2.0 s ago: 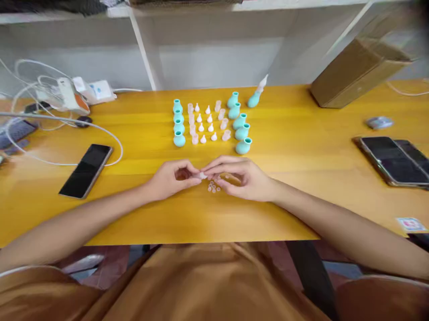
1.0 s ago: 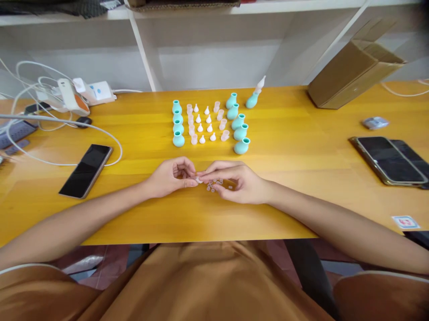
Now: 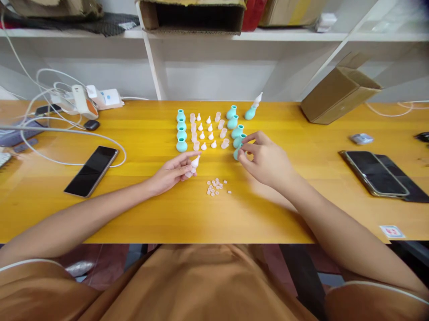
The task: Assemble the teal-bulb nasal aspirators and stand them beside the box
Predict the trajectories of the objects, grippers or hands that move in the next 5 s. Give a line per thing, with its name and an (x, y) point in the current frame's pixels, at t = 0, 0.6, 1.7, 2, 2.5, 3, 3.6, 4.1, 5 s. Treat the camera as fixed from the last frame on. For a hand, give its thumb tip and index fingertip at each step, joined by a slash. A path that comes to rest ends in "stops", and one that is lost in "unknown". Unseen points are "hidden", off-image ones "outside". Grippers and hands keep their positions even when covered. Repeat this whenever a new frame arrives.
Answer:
teal rubber bulb: (239, 154) (231, 155) (220, 172) (216, 173) (223, 173) (222, 181) (225, 192) (223, 187) (219, 184)
white nozzle with clear chamber: (194, 165) (197, 172) (198, 173) (198, 174) (198, 172) (202, 182) stops
left hand: (195, 168)/(201, 154) (199, 175)/(192, 167) (202, 181)/(186, 172) (202, 181)/(188, 174) (199, 178)/(185, 172) (203, 188)/(189, 179) (208, 189)/(194, 183) (207, 193)/(190, 188) (203, 191)/(192, 193)
right hand: (240, 152)/(239, 158) (231, 161)/(221, 154) (215, 175)/(207, 161) (213, 177)/(203, 163) (216, 176)/(215, 150) (231, 175)/(216, 154) (230, 210)/(212, 192) (231, 188)/(218, 181) (226, 181)/(211, 173)

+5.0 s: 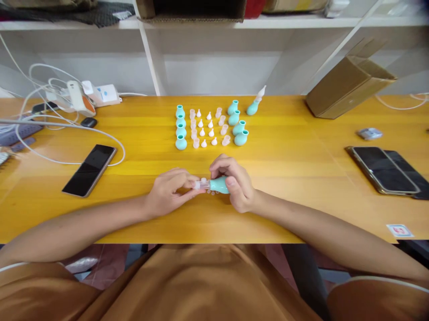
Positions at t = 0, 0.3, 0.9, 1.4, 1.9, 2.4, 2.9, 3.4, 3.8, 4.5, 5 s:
teal rubber bulb: (219, 185) (208, 168) (215, 114) (301, 74) (267, 102) (262, 106) stops
white nozzle with clear chamber: (202, 185) (187, 173) hidden (331, 57) (279, 88) (274, 92) (270, 94) stops
left hand: (203, 191)/(191, 193) (195, 178)/(188, 171) (188, 169)/(190, 158) (192, 174)/(195, 168) (193, 179)/(197, 174) (192, 181)/(197, 177) (192, 182)/(198, 177) stops
right hand: (226, 181)/(211, 172) (220, 201)/(204, 177) (235, 157)/(221, 138) (281, 100)/(297, 71) (261, 118)/(263, 100) (259, 118)/(259, 103) (258, 118)/(257, 106) (260, 117)/(264, 94) (272, 100)/(294, 71) (219, 129)/(222, 134) (220, 138)/(217, 140)

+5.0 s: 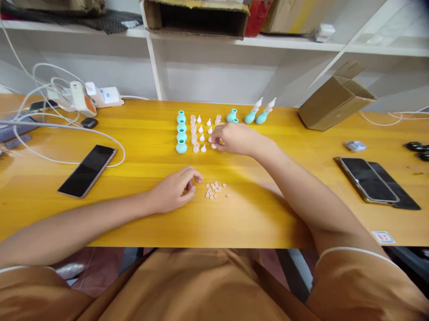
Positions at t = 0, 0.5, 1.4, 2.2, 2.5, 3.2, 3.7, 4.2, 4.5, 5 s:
white cone nozzle: (214, 145) (212, 167) (210, 171) (204, 180) (205, 181) (204, 187) (203, 188) (204, 185) (203, 188) (193, 176)
left hand: (193, 187)/(200, 183) (201, 192)/(209, 188) (199, 186)/(199, 186) (201, 184)/(195, 180) (203, 187)/(196, 185) (206, 195)/(195, 188) (205, 196)/(195, 188) (205, 198)/(201, 182) (201, 191)/(202, 188) (190, 178)/(192, 175)
right hand: (220, 144)/(217, 146) (219, 167)/(217, 167) (212, 171)/(215, 169) (209, 179)/(208, 178) (209, 180)/(208, 179) (207, 185)/(205, 183) (206, 185)/(205, 185) (207, 184)/(205, 183) (208, 179)/(206, 177) (239, 147)/(238, 153)

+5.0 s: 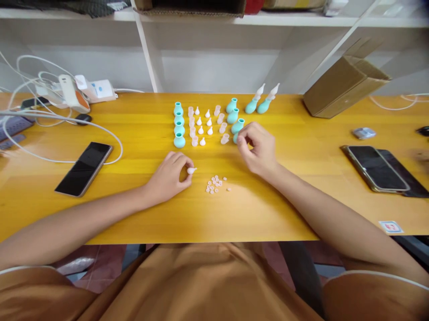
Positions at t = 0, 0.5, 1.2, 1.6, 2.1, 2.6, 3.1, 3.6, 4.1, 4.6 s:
clear plastic chamber: (225, 139) (225, 138) (201, 171) (199, 170) (201, 175) (201, 175) (204, 188) (205, 192) (204, 192) (201, 188)
small translucent ring: (225, 178) (225, 178) (225, 178) (225, 178) (225, 178) (226, 177) (218, 189) (211, 194) (208, 194) hidden
left hand: (189, 173)/(191, 170) (189, 173)/(191, 167) (199, 181)/(193, 166) (198, 177)/(200, 165) (199, 181)/(202, 170) (200, 182)/(202, 170) (206, 198)/(201, 184) (209, 205)/(201, 188) (209, 204)/(201, 189) (208, 200)/(197, 184)
right hand: (239, 139)/(239, 145) (230, 149)/(220, 140) (214, 190)/(192, 181) (232, 169)/(229, 172) (234, 180)/(231, 183) (236, 180)/(232, 182) (222, 191)/(222, 191) (214, 198)/(212, 195) (211, 199)/(211, 195) (211, 196)/(209, 185)

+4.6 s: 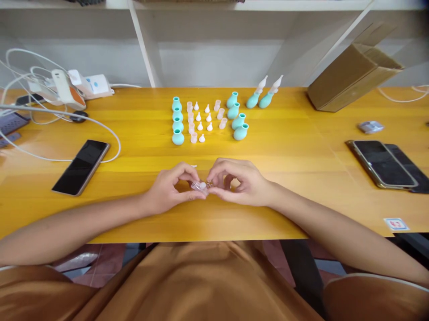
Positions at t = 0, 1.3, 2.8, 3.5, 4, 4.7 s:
clear plastic chamber: (199, 186) (178, 149) (192, 167) stops
left hand: (207, 198)/(195, 182) (187, 156)/(172, 148) (197, 173)/(199, 163) (200, 173)/(194, 171) (200, 174)/(193, 174) (199, 172)/(195, 170)
right hand: (210, 194)/(207, 184) (199, 181)/(188, 173) (215, 179)/(200, 172) (213, 183)/(196, 173) (212, 187)/(195, 176) (210, 190)/(193, 175)

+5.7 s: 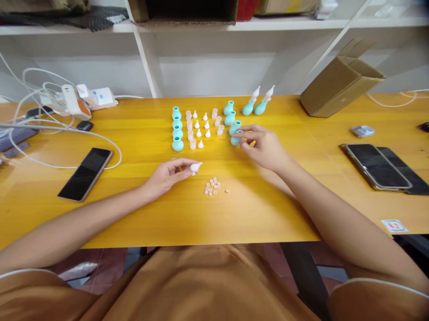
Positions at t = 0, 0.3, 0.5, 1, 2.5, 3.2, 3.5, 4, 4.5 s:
white cone nozzle: (196, 167) (183, 166) (182, 168) (183, 167) (190, 178) (192, 187) (195, 192) (198, 200) (199, 203)
clear plastic chamber: (190, 169) (193, 168) (193, 170) (195, 169) (202, 181) (204, 186) (206, 191) (207, 198) (207, 200)
teal rubber bulb: (237, 140) (236, 138) (231, 142) (225, 146) (216, 183) (218, 187) (218, 190) (219, 197) (219, 199)
left hand: (194, 173)/(197, 166) (193, 172)/(185, 165) (193, 173)/(183, 166) (192, 173)/(185, 166) (201, 182)/(186, 182) (201, 193)/(189, 190) (200, 199)/(193, 197) (198, 203)/(198, 208) (196, 203)/(197, 208)
right hand: (240, 142)/(230, 138) (235, 142)/(227, 140) (231, 146)/(223, 146) (222, 166)/(213, 159) (211, 194)/(222, 191) (214, 211)/(234, 207) (214, 214)/(239, 210) (213, 220)/(240, 214) (214, 217)/(236, 216)

